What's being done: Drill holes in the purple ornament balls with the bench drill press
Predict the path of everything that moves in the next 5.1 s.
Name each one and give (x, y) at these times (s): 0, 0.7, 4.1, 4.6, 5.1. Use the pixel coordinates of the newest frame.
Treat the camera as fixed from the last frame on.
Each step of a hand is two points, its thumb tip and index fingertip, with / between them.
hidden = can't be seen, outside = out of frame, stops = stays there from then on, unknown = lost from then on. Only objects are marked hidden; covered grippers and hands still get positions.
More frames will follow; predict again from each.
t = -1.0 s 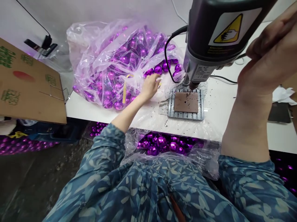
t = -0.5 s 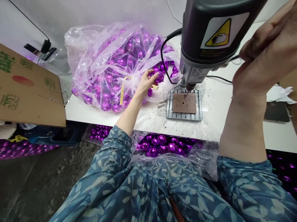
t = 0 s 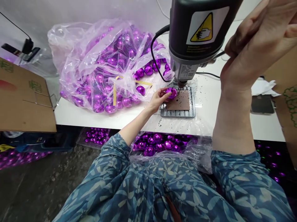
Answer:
purple ornament ball: (171, 94) (179, 96) hidden hidden hidden
purple ornament ball: (141, 91) (141, 91) (173, 95) (178, 97) (179, 98)
drill press feed lever: (221, 54) (221, 55) hidden (220, 55) (217, 60)
left hand: (171, 93)/(170, 89) (180, 103)/(177, 92) (174, 97)/(171, 89) (180, 103)/(177, 92) (180, 103)/(177, 93)
right hand: outside outside/(244, 16) unknown

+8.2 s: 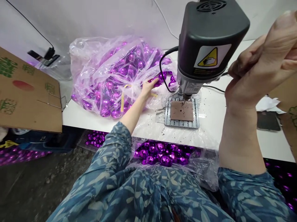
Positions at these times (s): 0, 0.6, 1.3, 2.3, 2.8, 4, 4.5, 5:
purple ornament ball: (160, 83) (176, 105) (183, 109) (184, 110) (184, 110) hidden hidden hidden
purple ornament ball: hidden (150, 92) (150, 92) (150, 92) (150, 92) (149, 90) (162, 90) (179, 106)
drill press feed lever: (226, 74) (225, 76) (225, 77) (218, 83) (217, 86) hidden hidden (223, 78)
right hand: (290, 17)/(257, 57) (296, 25)/(259, 56) (292, 31)/(258, 59) (246, 84)/(244, 100) (231, 98)/(229, 106) unknown

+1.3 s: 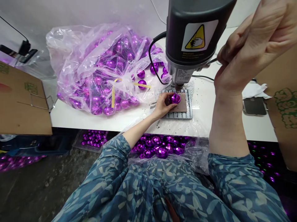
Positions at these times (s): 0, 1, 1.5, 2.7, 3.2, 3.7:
purple ornament ball: (142, 84) (142, 84) (142, 84) (141, 83) (155, 82) (172, 97)
drill press feed lever: (214, 60) (209, 69) (208, 72) hidden hidden (213, 62)
left hand: (177, 104)/(174, 94) (179, 104)/(174, 96) (179, 104)/(173, 96) (147, 82)/(147, 79) (152, 77)/(155, 79) (173, 100)/(171, 92)
right hand: outside/(246, 38) (235, 67)/(234, 85) (221, 83)/(220, 93) unknown

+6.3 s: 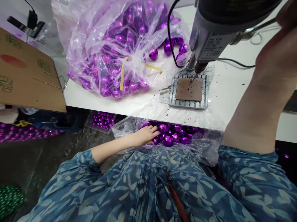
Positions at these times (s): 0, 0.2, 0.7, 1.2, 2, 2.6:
purple ornament ball: (153, 54) (153, 54) (159, 54) (170, 78) (192, 86) (192, 86)
drill press feed lever: hidden hidden (275, 17) (270, 21) (271, 23) (259, 35)

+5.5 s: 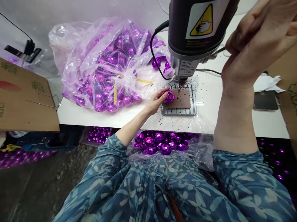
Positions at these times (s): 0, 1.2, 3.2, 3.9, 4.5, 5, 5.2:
purple ornament ball: (168, 97) (182, 94) (149, 145) hidden hidden hidden hidden
purple ornament ball: (156, 63) (156, 63) (156, 63) (157, 63) (157, 87) (176, 92) (178, 94)
drill press feed lever: (221, 50) (222, 51) hidden (226, 41) (223, 44) stops
left hand: (169, 92)/(169, 89) (182, 99)/(177, 90) (160, 157)/(162, 146) (162, 68)/(162, 62) (156, 84)/(157, 83) (177, 96)/(174, 88) (181, 100)/(177, 90)
right hand: outside/(239, 30) outside/(246, 24) unknown

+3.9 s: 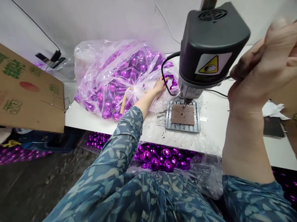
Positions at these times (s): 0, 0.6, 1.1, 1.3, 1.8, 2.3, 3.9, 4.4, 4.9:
purple ornament ball: (165, 80) (163, 102) (180, 108) (182, 111) (183, 111) (183, 111) hidden hidden hidden
purple ornament ball: hidden hidden hidden hidden hidden hidden (167, 81) (160, 90) (168, 107)
drill press feed lever: (228, 77) (226, 78) (226, 82) (226, 82) (221, 88) (219, 90) (226, 81) (225, 82) (224, 83)
left hand: (169, 85)/(169, 79) (162, 99)/(163, 98) (181, 112)/(178, 104) (184, 116)/(181, 106) (185, 117)/(182, 107) (185, 117)/(182, 107) (170, 85)/(170, 83) (157, 85)/(159, 86) (166, 99)/(167, 102)
right hand: (281, 7)/(261, 58) (284, 21)/(256, 60) (290, 23)/(266, 52) (293, 27)/(268, 52) (268, 69)/(244, 95) (240, 98)/(241, 108) (289, 24)/(258, 71) (282, 30)/(256, 71) (290, 41)/(262, 67)

